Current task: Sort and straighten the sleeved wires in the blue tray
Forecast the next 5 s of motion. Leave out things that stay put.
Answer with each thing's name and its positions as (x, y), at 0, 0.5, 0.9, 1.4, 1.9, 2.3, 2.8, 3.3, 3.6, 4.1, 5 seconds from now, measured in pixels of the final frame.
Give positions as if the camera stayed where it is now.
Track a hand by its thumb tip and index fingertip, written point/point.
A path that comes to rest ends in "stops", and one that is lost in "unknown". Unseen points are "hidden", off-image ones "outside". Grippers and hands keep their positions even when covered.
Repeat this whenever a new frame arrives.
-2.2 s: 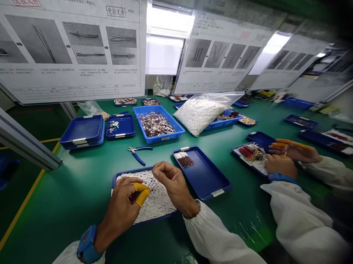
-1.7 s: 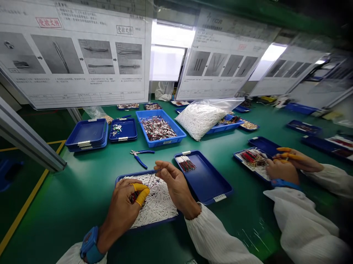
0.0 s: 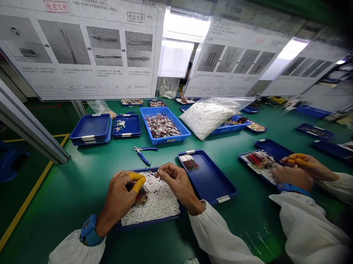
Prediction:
thin wire set with white sleeves: (154, 172) (157, 168) (160, 167) (157, 169) (158, 171) (159, 173) (158, 173) (158, 173) (157, 173) (158, 174) (156, 172)
left hand: (141, 180)/(144, 178) (143, 180)/(145, 180) (145, 183)/(147, 182) (144, 182)/(146, 181) (147, 187)/(148, 186) (148, 188)/(149, 187) (147, 188)/(149, 187) (148, 187)/(149, 186) (148, 187)/(149, 187) (148, 190)/(150, 189) (147, 184)/(149, 182)
right hand: (158, 171)/(158, 174) (163, 167)/(161, 165) (166, 163)/(168, 161) (160, 169)/(161, 166) (166, 164)/(165, 164) (163, 167)/(162, 165) (164, 166)/(162, 165) (164, 167)/(161, 165) (164, 166)/(159, 165) (164, 168)/(161, 166) (160, 173)/(156, 167)

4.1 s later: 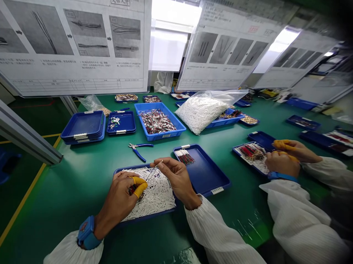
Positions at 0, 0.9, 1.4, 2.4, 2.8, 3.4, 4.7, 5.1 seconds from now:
thin wire set with white sleeves: (152, 170) (150, 168) (148, 172) (146, 174) (147, 171) (145, 176) (186, 156) hidden
left hand: (143, 186)/(145, 185) (142, 180)/(144, 178) (142, 181)/(144, 178) (140, 180)/(143, 177) (141, 180)/(142, 177) (129, 182)/(133, 192) (132, 178)/(130, 183) (131, 174)/(131, 176)
right hand: (158, 164)/(154, 162) (153, 169)/(150, 162) (147, 173)/(146, 170) (146, 174)/(145, 172) (145, 175)/(147, 180) (150, 173)/(144, 165) (189, 153)/(188, 153) (177, 153)/(174, 153)

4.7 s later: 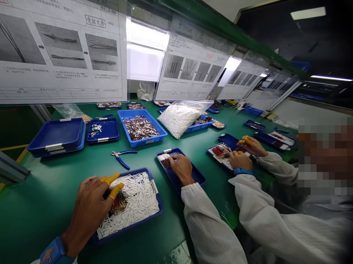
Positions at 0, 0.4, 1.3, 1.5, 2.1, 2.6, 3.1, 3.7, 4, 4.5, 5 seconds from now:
bundle of red and black wires: (120, 201) (120, 201) (115, 196) (119, 190) (124, 191) (132, 192) stops
thin wire set with white sleeves: hidden hidden hidden hidden hidden hidden (117, 177) (127, 180) stops
left hand: (114, 188)/(111, 193) (113, 184)/(113, 186) (109, 181)/(109, 178) (110, 181)/(110, 178) (109, 181)/(111, 178) (113, 181)/(114, 176) (124, 186)/(129, 181) (122, 191)/(126, 192) (123, 191)/(124, 191) (124, 193)/(126, 195) (121, 200)/(127, 199)
right hand: (171, 157)/(170, 158) (158, 158)/(156, 159) (115, 212)/(114, 197) (128, 192)/(122, 190) (133, 191)/(130, 191) (137, 176)/(134, 173) (125, 190)/(118, 177) (130, 177)/(128, 176) (134, 175)/(133, 179) stops

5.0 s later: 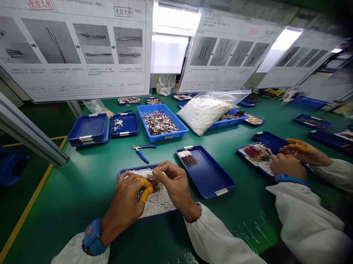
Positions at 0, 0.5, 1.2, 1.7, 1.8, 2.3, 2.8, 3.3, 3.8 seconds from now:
thin wire set with white sleeves: (151, 174) (152, 169) (153, 169) (154, 168) (154, 167) (157, 166) (155, 167) (155, 168) (151, 169)
left hand: (143, 191)/(149, 190) (137, 180)/(141, 180) (139, 178)/(141, 178) (139, 181)/(143, 180) (139, 181)/(143, 180) (141, 182)/(144, 183) (141, 182)/(143, 183) (141, 182)/(145, 182) (139, 181)/(140, 181)
right hand: (155, 169)/(157, 173) (157, 172)/(156, 174) (155, 166)/(157, 170) (160, 160)/(160, 162) (160, 160)/(160, 161) (161, 159)/(163, 160) (160, 160)/(161, 162) (162, 159)/(163, 161) (159, 163)/(161, 165)

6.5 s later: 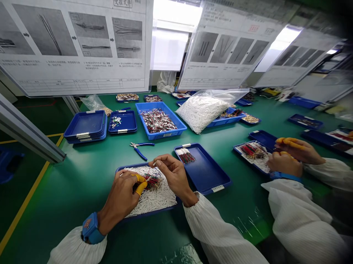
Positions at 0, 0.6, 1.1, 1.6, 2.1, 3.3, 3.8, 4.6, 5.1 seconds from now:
thin wire set with white sleeves: (151, 168) (150, 169) (150, 169) (148, 164) (145, 171) (144, 173) (145, 171) (185, 155) hidden
left hand: (138, 185)/(144, 187) (138, 186)/(143, 186) (137, 186)/(143, 185) (140, 175)/(142, 174) (140, 181)/(145, 178) (137, 179)/(143, 177) (132, 181)/(135, 189) (129, 176)/(133, 173) (135, 172)/(135, 167)
right hand: (156, 161)/(154, 161) (154, 163)/(152, 164) (152, 165)/(148, 166) (152, 167)/(149, 164) (145, 174)/(142, 168) (145, 172)/(143, 172) (153, 168)/(145, 169) (189, 152)/(187, 154) (155, 179)/(150, 172)

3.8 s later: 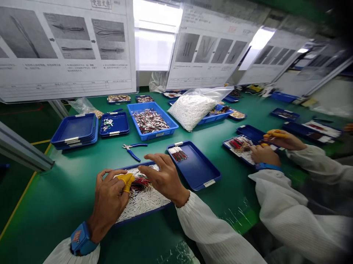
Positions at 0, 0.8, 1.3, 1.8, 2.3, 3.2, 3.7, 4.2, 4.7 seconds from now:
thin wire set with white sleeves: (137, 173) (177, 154) hidden hidden hidden hidden hidden hidden hidden
thin wire set with white sleeves: hidden hidden hidden hidden hidden (143, 168) (145, 171) (150, 164) (143, 165)
left hand: (124, 184)/(128, 192) (122, 179)/(126, 175) (127, 174)/(127, 169) (133, 180)/(136, 173) (133, 179)/(135, 173) (136, 180)/(139, 178) (139, 183)/(143, 181) (137, 182)/(141, 182) (130, 177)/(133, 175)
right hand: (145, 169)/(137, 171) (181, 151)/(179, 152) (148, 179)/(143, 173) (143, 175)/(138, 175) (148, 174)/(145, 177) (146, 163)/(145, 168) (148, 162)/(148, 167) (153, 156)/(154, 162) (145, 171)/(145, 175)

